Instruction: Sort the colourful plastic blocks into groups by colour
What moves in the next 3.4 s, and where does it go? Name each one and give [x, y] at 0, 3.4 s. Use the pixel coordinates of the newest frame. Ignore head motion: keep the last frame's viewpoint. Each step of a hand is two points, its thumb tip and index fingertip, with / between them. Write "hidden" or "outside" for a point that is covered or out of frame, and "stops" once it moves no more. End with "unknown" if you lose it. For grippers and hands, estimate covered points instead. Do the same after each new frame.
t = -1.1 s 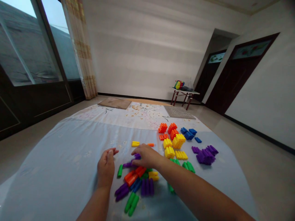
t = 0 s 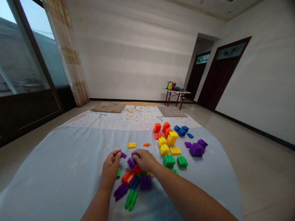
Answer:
left hand: [121, 153]/[121, 151] [112, 155]/[113, 154]
right hand: [133, 156]/[130, 155] [199, 131]/[196, 131]

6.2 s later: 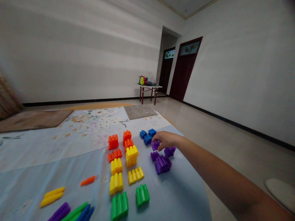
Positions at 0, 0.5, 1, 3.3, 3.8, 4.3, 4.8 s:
purple three-prong block: [156, 145] [155, 153] [156, 156] stops
orange two-prong block: outside outside outside [132, 139] [127, 142] [124, 146] [119, 152]
right hand: [159, 152]/[152, 143] [160, 155]/[153, 150] [124, 194]/[118, 192] [135, 145]/[128, 138] [131, 145]/[125, 139] [109, 160]/[104, 156] outside

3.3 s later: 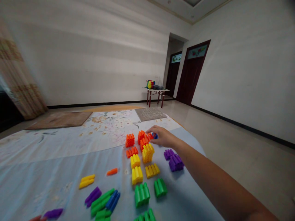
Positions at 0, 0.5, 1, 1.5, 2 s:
orange two-prong block: [149, 136] [143, 140] [142, 143] [140, 147] [140, 147]
right hand: [152, 142]/[146, 135] [147, 143]/[141, 137] [133, 152]/[128, 149] outside outside

